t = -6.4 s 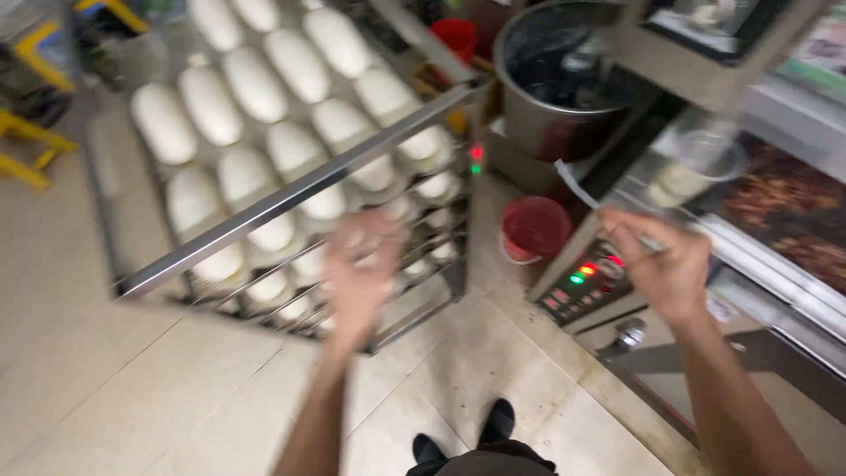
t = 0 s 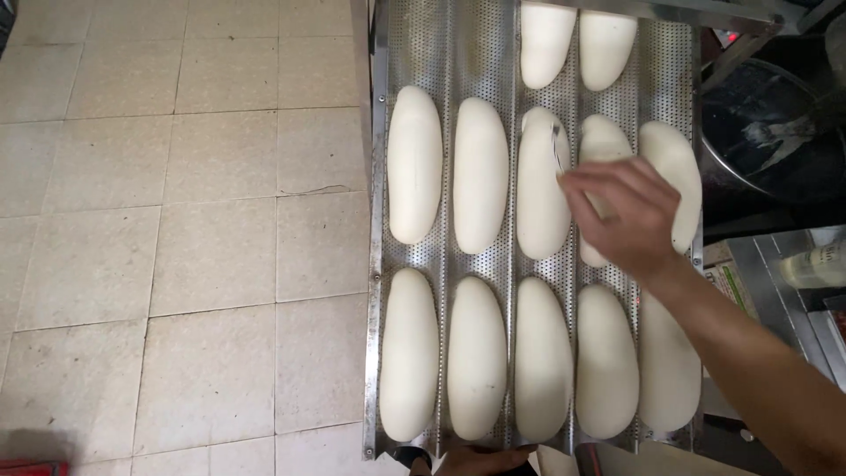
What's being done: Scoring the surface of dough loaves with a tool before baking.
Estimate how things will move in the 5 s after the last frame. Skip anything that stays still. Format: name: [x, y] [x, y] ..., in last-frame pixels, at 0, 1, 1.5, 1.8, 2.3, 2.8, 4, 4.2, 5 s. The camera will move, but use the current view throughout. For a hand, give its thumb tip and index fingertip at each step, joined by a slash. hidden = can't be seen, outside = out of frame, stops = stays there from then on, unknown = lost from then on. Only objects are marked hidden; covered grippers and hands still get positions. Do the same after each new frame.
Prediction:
thin scoring blade: [558, 153] [633, 193] [700, 183] [676, 252] [497, 241] [407, 193] [543, 256] [548, 223] [629, 240]
perforated tray of dough loaves: hidden [531, 198] [497, 206] [511, 180] [559, 97] [537, 98] [534, 105] [541, 105] [556, 115]
right hand: [563, 183]/[563, 182] [634, 244]/[639, 239] [698, 214]/[705, 211] [679, 311]/[681, 305] [508, 281]/[514, 277] [415, 223]/[417, 223] [554, 306]/[559, 303] [557, 253]/[560, 251] [633, 278]/[641, 277]

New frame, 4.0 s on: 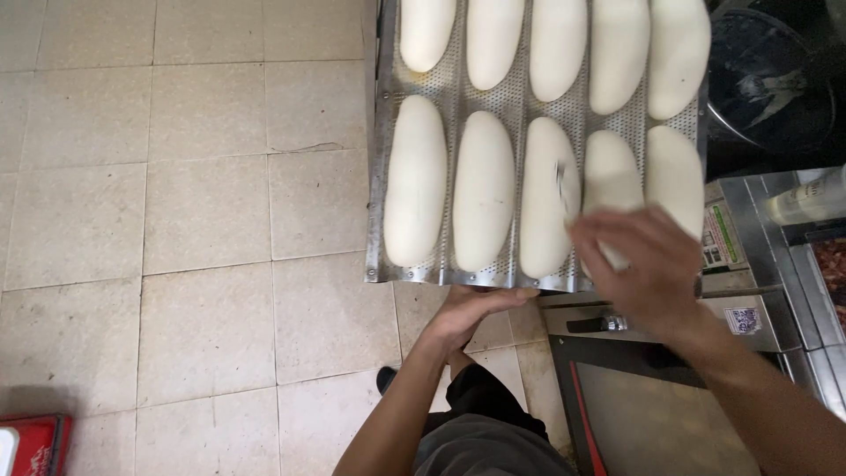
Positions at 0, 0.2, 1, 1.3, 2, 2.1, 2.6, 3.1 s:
thin scoring blade: [563, 193] [570, 158] [649, 177] [667, 212] [700, 279] [707, 365] [817, 209] [683, 102]
perforated tray of dough loaves: [558, 37] [565, 36] [580, 48] [585, 53] [589, 54] [596, 54] outside outside
left hand: [526, 296]/[489, 258] [519, 297]/[504, 271] [506, 296]/[509, 300] [504, 295]/[506, 296] [511, 297]/[507, 291] [517, 300]/[510, 289] [549, 142]/[549, 150] outside
right hand: [571, 242]/[577, 238] [577, 189]/[581, 187] [650, 215]/[658, 213] [670, 364]/[671, 364] [722, 310]/[733, 306] [761, 352]/[775, 347] [835, 252]/outside [703, 124]/[709, 120]

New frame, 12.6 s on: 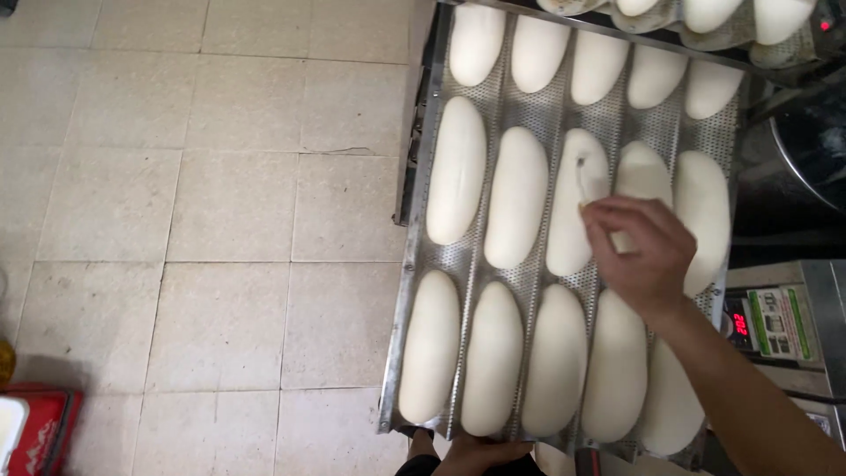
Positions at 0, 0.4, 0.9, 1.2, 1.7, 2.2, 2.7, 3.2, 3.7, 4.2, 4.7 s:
thin scoring blade: [582, 182] [606, 174] [677, 184] [658, 219] [747, 209] [699, 331] [479, 199] [498, 305] [462, 197] [494, 289] [525, 206]
perforated tray of dough loaves: [576, 205] [579, 203] [567, 201] [568, 199] [555, 209] [575, 169] [603, 110] [593, 110] [586, 110] [596, 103] [589, 108]
left hand: [520, 448]/[514, 406] [517, 441]/[513, 397] [499, 433]/[486, 383] [498, 424]/[482, 385] [483, 433]/[478, 406] unknown
right hand: [582, 217]/[591, 217] [602, 213]/[607, 214] [672, 218]/[681, 217] [647, 276]/[653, 271] [745, 237]/[755, 236] [691, 376]/[703, 374] [479, 233]/[488, 233] [509, 364]/[510, 352] [469, 227]/[475, 226] [506, 340]/[512, 342] [531, 240]/[537, 241]

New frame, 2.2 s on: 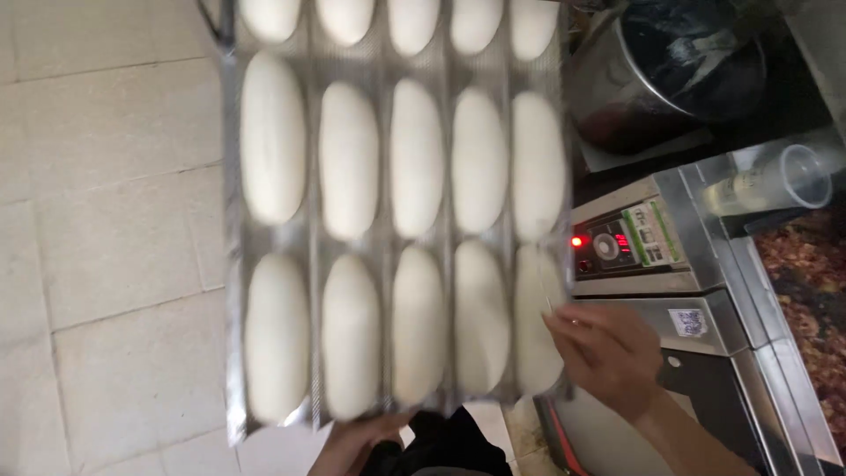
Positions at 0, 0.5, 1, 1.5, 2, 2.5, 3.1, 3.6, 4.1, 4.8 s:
thin scoring blade: [545, 286] [281, 226] [330, 333] [251, 233] [329, 313] [334, 218] [411, 208] [447, 357] [484, 199] [559, 183]
perforated tray of dough loaves: [417, 144] [405, 82] [399, 84] [380, 90] [408, 72] [382, 87] [393, 84] [401, 79] [412, 88] [414, 80]
right hand: [547, 332]/[553, 328] [297, 260]/[302, 258] [355, 390]/[352, 378] [274, 261]/[275, 261] [354, 362]/[358, 364] [354, 250]/[356, 251] [427, 238]/[432, 239] [467, 392]/[467, 385] [497, 231]/[503, 234] [574, 208]/[579, 206]

